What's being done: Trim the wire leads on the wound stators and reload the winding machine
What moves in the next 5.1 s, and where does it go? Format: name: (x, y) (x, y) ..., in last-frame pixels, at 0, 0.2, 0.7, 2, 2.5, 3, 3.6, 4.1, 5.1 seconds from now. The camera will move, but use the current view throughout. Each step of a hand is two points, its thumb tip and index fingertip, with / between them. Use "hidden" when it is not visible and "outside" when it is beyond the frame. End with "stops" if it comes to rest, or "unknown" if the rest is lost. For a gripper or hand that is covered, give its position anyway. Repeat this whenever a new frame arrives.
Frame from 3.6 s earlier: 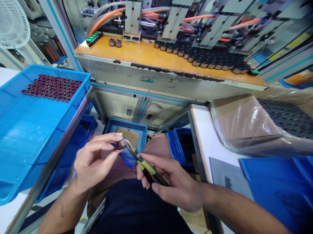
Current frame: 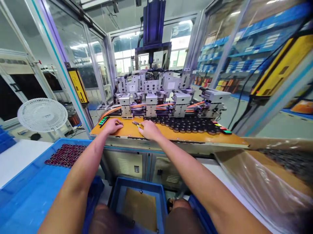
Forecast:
green and black wire cutters: (139, 125) (138, 127) (137, 128) (145, 130) stops
wound stator: (117, 123) (117, 127) (93, 129) hidden hidden outside outside outside outside
left hand: (123, 124)/(121, 123) (122, 126)/(120, 124) (100, 126)/(96, 123) outside unknown

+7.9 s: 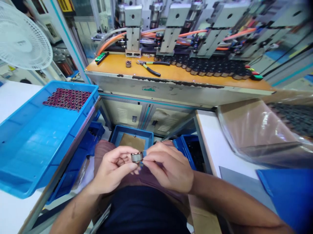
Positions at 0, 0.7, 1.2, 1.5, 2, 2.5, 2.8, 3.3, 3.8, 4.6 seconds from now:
wound stator: (137, 157) (133, 166) (130, 179) (129, 158) (131, 159) (132, 161) (133, 151) (134, 149) (136, 148) (141, 149)
left hand: (136, 165)/(138, 153) (133, 175)/(138, 164) (124, 174)/(137, 168) (128, 177)/(121, 165) (133, 167)/(133, 157) (129, 156)/(141, 164) (134, 160)/(131, 149) (134, 157)/(129, 147) (133, 156)/(130, 144) (129, 167)/(126, 149)
right hand: (146, 159)/(144, 162) (140, 170)/(139, 173) (138, 171)/(135, 179) (142, 158)/(139, 161) (144, 164)/(141, 167) (142, 159)/(141, 163) (143, 151)/(145, 157) (139, 153)/(142, 159) (137, 155)/(135, 147) (144, 156)/(144, 156)

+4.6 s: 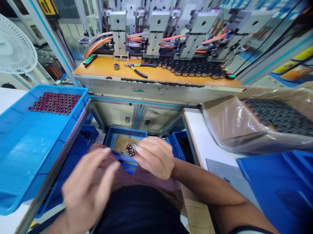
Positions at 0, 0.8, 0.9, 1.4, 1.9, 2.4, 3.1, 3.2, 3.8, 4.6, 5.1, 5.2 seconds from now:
green and black wire cutters: (137, 68) (137, 68) (137, 68) (137, 68) (137, 68) (132, 65) (146, 129) (145, 150) (134, 163) (138, 161) (136, 167) (135, 168)
wound stator: (131, 150) (125, 151) (124, 151) (122, 151) (112, 145) (95, 139) (99, 141) (102, 141) (107, 146) (105, 150) (109, 151) (110, 151)
left hand: (120, 169)/(115, 151) (122, 160)/(128, 150) (123, 159)/(128, 150) (122, 158)/(121, 149) (112, 154)/(114, 148) (95, 148)/(94, 143) (101, 149)/(99, 144) (104, 149)/(103, 144) (108, 155)/(109, 149) (107, 159)/(92, 155) (111, 160)/(95, 155) (111, 161)/(96, 154)
right hand: (134, 156)/(134, 156) (125, 158)/(125, 159) (126, 155)/(126, 157) (127, 147)/(132, 156) (126, 140)/(131, 150) (127, 70)/(132, 64) (145, 136)/(137, 123) (144, 159)/(135, 141) (137, 181)/(121, 156) (140, 178)/(127, 156) (141, 188)/(124, 159) (140, 187)/(122, 159)

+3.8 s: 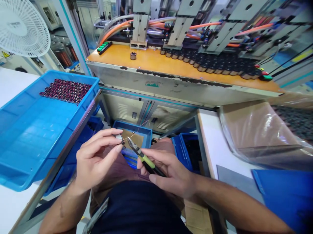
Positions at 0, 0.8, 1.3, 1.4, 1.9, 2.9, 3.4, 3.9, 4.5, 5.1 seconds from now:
green and black wire cutters: (145, 159) (149, 158) (147, 164) (146, 164) (145, 163) (166, 52) (159, 59) (155, 63) (152, 58) (152, 52)
wound stator: (120, 138) (117, 142) (122, 144) (122, 144) (122, 145) (107, 142) (47, 138) (70, 110) (69, 105) hidden
left hand: (119, 148)/(122, 143) (118, 152)/(106, 146) (121, 154)/(109, 146) (121, 154)/(110, 146) (121, 155)/(110, 146) (105, 145)/(105, 138) (51, 139)/(52, 136) (76, 112)/(75, 110) (78, 106)/(74, 103) (131, 54)/(120, 40)
right hand: (149, 178)/(134, 151) (152, 176)/(140, 152) (153, 186)/(138, 154) (152, 186)/(136, 154) (148, 184)/(140, 177) (165, 69)/(161, 59) unknown

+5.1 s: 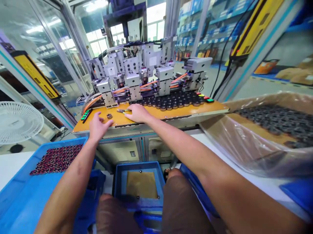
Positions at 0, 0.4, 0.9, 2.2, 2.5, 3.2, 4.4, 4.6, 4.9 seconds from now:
green and black wire cutters: (126, 112) (126, 115) (131, 118) stops
wound stator: (110, 116) (96, 140) (97, 231) outside outside outside outside outside outside
left hand: (111, 120)/(101, 113) (102, 142)/(94, 134) outside/(80, 224) outside outside outside outside outside outside
right hand: (125, 114)/(128, 113) (126, 118)/(128, 116) (110, 194)/(104, 181) outside outside outside outside outside outside

